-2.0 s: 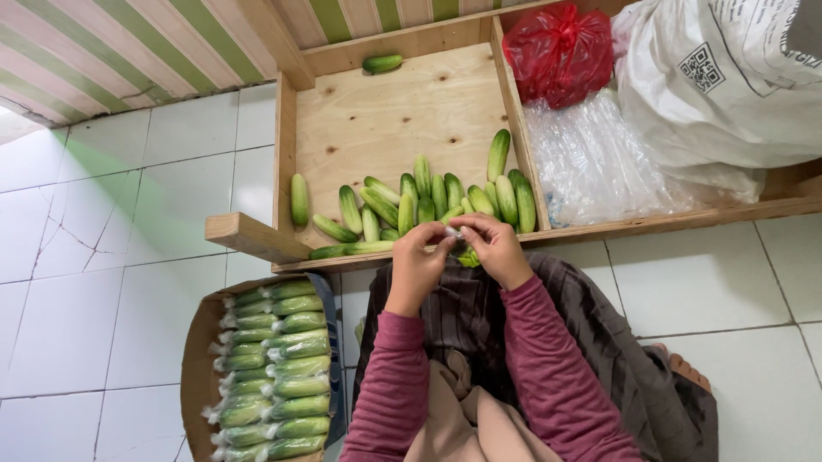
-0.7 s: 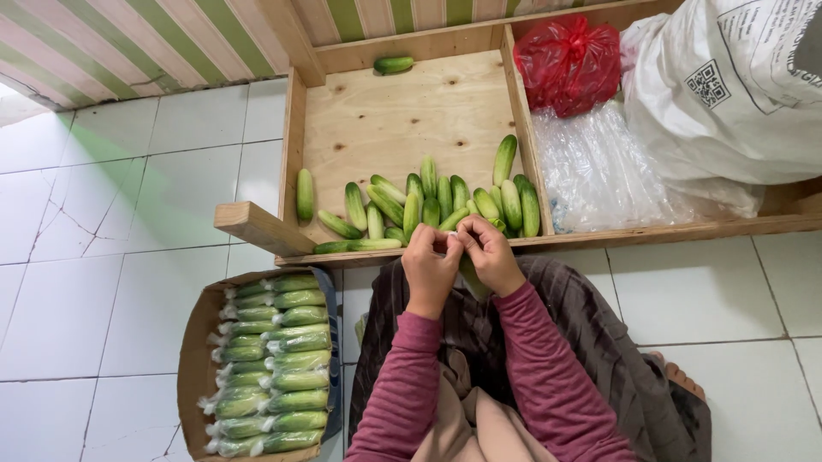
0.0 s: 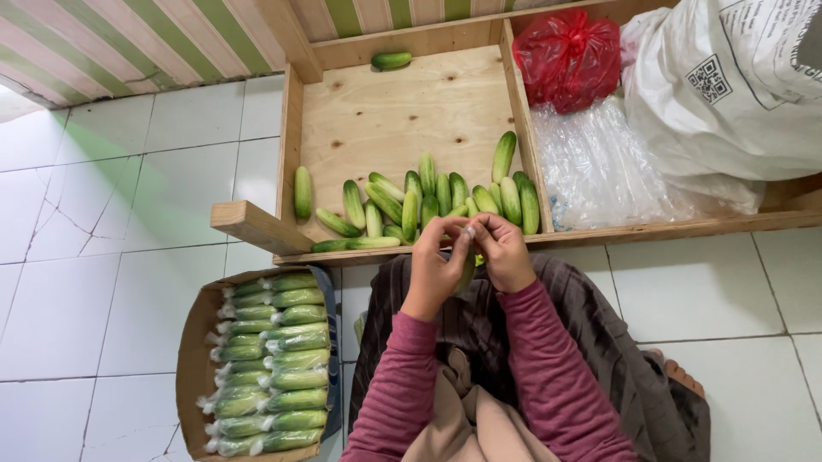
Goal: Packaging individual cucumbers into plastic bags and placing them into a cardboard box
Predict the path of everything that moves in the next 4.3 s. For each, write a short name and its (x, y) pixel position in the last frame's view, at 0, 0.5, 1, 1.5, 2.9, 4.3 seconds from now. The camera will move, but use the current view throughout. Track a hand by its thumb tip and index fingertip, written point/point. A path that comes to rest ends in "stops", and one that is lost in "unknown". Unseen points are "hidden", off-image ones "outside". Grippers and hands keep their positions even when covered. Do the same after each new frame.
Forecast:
cucumber in clear plastic bag: (464, 271) (476, 276) (442, 268) (354, 310) (273, 367) (283, 327)
left hand: (469, 232)/(467, 222) (475, 231)/(471, 227) (399, 223)/(396, 225) (307, 292)/(309, 287) (254, 416)/(234, 411) (302, 342)/(276, 328)
right hand: (467, 218)/(462, 228) (478, 215)/(472, 228) (453, 239)/(429, 259) (357, 331)/(352, 302) (283, 376)/(275, 353) (298, 342)/(293, 317)

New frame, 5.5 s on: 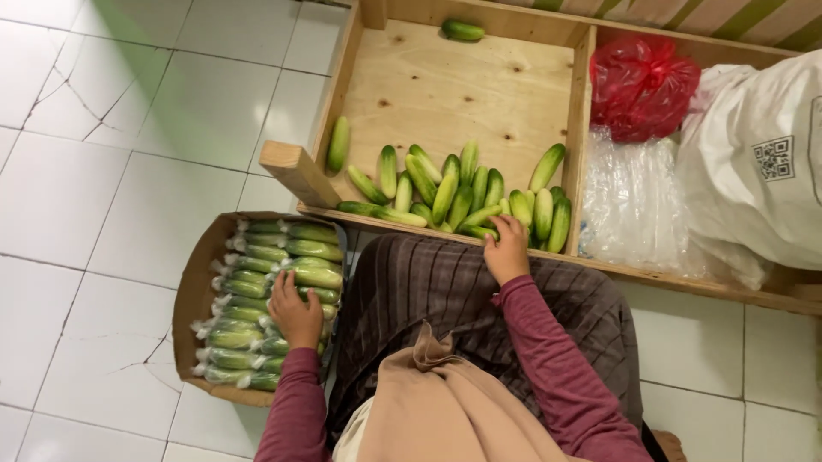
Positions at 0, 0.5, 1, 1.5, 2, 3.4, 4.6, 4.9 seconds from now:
lime green cloth: hidden (503, 244) (512, 237) (509, 236) (520, 225) (463, 228) (514, 227) (463, 242)
green cucumber: (460, 207) (460, 207) (464, 196) (477, 199) (457, 218) (461, 216) (460, 222) (468, 218)
left hand: (312, 294)/(292, 272) (434, 222)/(442, 210) (489, 222)/(487, 203) (474, 192)/(467, 182) (455, 204)/(458, 207) (457, 209)/(467, 210) (452, 210)/(463, 203) (463, 209)/(470, 200)
right hand: (487, 235)/(490, 218) (494, 250)/(502, 240) (497, 249)/(503, 241) (495, 248)/(502, 239) (511, 234)/(519, 232) (462, 246)/(459, 229) (549, 222)/(559, 205) (468, 245)/(484, 206)

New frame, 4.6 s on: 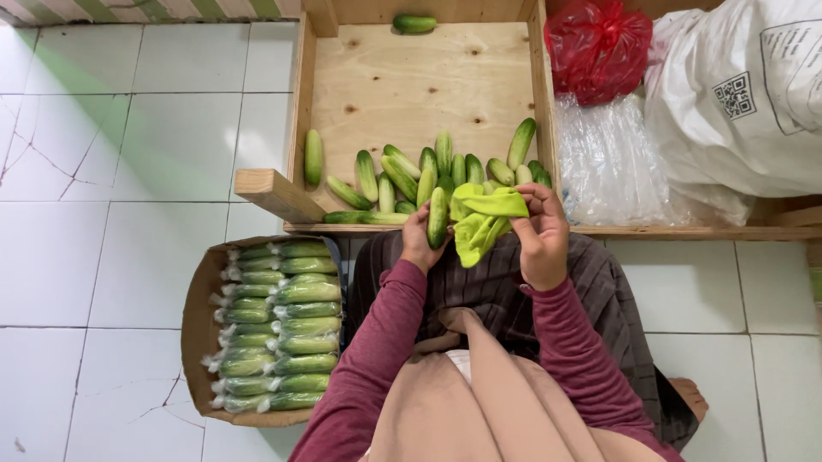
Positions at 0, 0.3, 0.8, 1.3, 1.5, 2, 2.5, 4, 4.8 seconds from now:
lime green cloth: (482, 218) (438, 240) (441, 236) (445, 223) (449, 219) (455, 218) (447, 220) (437, 225) (437, 218)
green cucumber: (438, 217) (445, 212) (438, 223) (436, 219) (433, 220) (443, 229) (441, 231) (436, 223) (437, 235)
left hand: (426, 207)/(437, 198) (437, 204)/(444, 194) (438, 206)/(446, 199) (437, 207)/(446, 204) (440, 202)/(450, 199) (447, 204)/(451, 197) (433, 207)/(440, 200) stops
right hand: (517, 206)/(524, 187) (444, 241)/(453, 199) (434, 220)/(446, 189) (433, 219)/(447, 192) (428, 233)/(432, 202) (453, 214)/(456, 186) (444, 220)/(445, 194) (436, 232)/(435, 208) (441, 223)/(441, 197)

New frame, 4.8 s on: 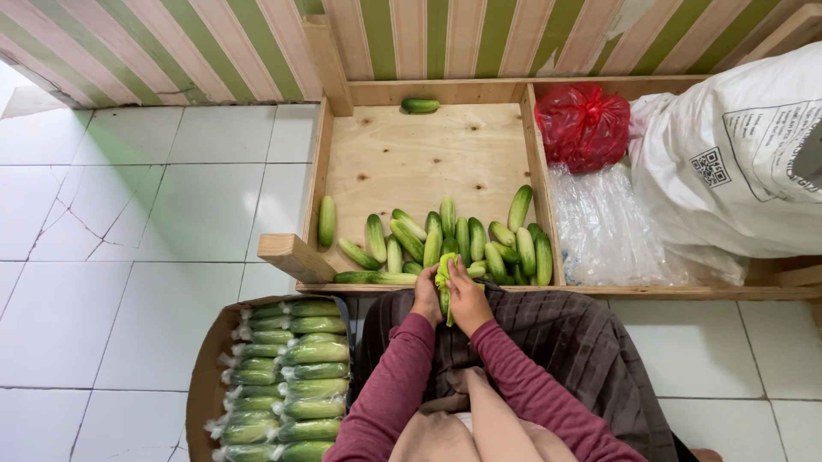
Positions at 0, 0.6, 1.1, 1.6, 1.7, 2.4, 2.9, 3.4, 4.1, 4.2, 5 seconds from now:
lime green cloth: (444, 276) (449, 294) (443, 291) (442, 268) (439, 266) (445, 275) (445, 273) (441, 281) (453, 282) (458, 280) (446, 270)
green cucumber: (444, 293) (441, 277) (439, 275) (441, 291) (439, 291) (443, 291) (442, 296) (441, 293) (448, 293) (451, 292) (440, 298)
left hand: (439, 260)/(447, 258) (436, 262)/(446, 258) (436, 258)/(441, 253) (440, 261)/(449, 259) (435, 261)/(446, 258) (445, 264)/(447, 256) (441, 262)/(447, 257) (437, 266)/(442, 258) (449, 269)/(451, 259) (455, 268)/(457, 260) (437, 261)/(443, 260)
right hand: (448, 281)/(448, 256) (443, 300)/(439, 276) (443, 293)/(442, 274) (440, 285)/(437, 263) (439, 285)/(436, 264) (447, 280)/(445, 258) (448, 278)/(451, 258) (443, 286)/(445, 265) (456, 280)/(462, 264) (460, 279)/(466, 264) (445, 277)/(449, 257)

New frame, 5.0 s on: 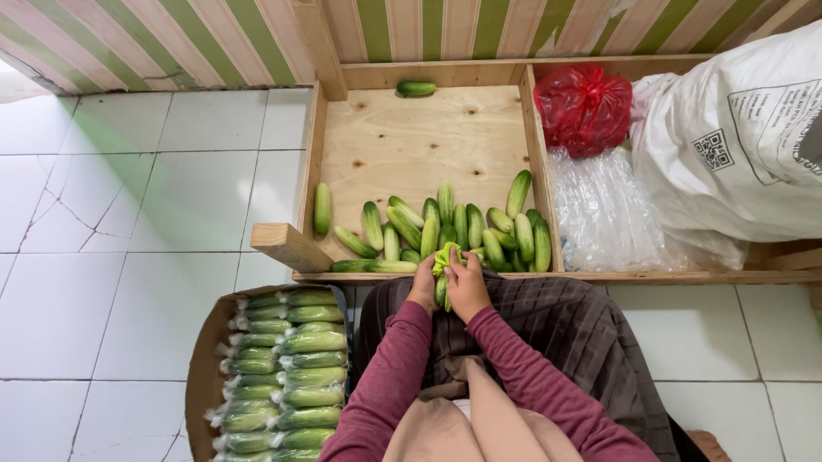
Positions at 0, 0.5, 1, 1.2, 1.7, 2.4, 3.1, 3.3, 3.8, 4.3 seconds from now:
lime green cloth: (448, 259) (455, 261) (447, 268) (454, 260) (451, 261) (447, 265) (446, 261) (437, 276) (445, 262) (436, 281)
green cucumber: (442, 286) (445, 290) (443, 287) (445, 289) (444, 287) (440, 283) (442, 286) (441, 271) (442, 284) (441, 269)
left hand: (438, 249)/(445, 248) (455, 252)/(462, 253) (445, 249)/(451, 248) (451, 254)/(457, 253) (444, 254)/(452, 249) (447, 249)/(454, 242) (441, 253)/(449, 250) (439, 250)/(447, 246) (442, 249)/(452, 247) (435, 247)/(443, 244)
right hand: (447, 266)/(451, 246) (453, 272)/(458, 250) (447, 278)/(449, 259) (454, 269)/(456, 248) (451, 271)/(453, 251) (449, 271)/(451, 252) (448, 268)/(449, 250) (441, 280)/(441, 263) (448, 267)/(452, 248) (439, 286)/(438, 267)

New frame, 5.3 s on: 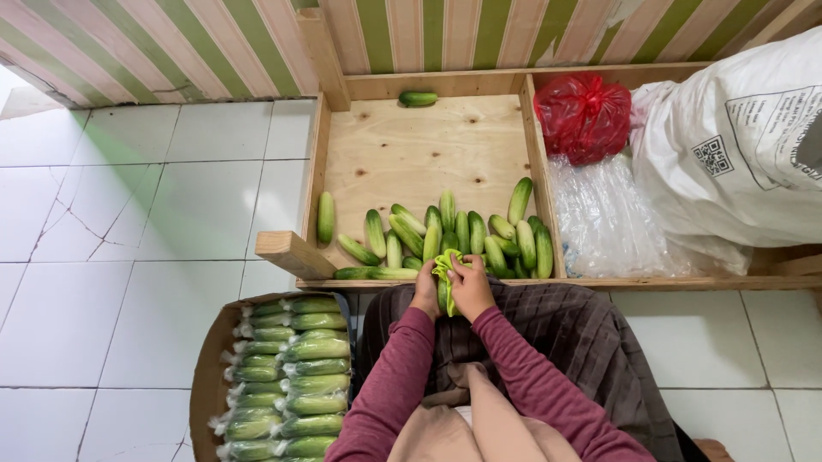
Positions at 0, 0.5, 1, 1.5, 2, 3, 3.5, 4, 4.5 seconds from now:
lime green cloth: (446, 267) (439, 284) (436, 284) (440, 270) (462, 284) (518, 311) (561, 270) (517, 256) (527, 248)
green cucumber: (443, 290) (444, 276) (442, 275) (439, 292) (436, 276) (532, 314) (550, 315) (533, 309) (603, 275)
left hand: (440, 256)/(453, 255) (431, 256)/(448, 252) (432, 254)/(447, 252) (437, 255)/(448, 253) (428, 250)/(437, 247) (514, 277)/(507, 293) (572, 251)/(546, 244) (528, 285)/(519, 285) (599, 219)/(599, 214)
right hand: (447, 275)/(448, 257) (443, 289)/(441, 271) (441, 286)/(439, 270) (445, 274)/(446, 256) (465, 282)/(462, 270) (531, 328)/(534, 319) (550, 318)/(545, 321) (537, 310)/(536, 315) (606, 275)/(590, 272)

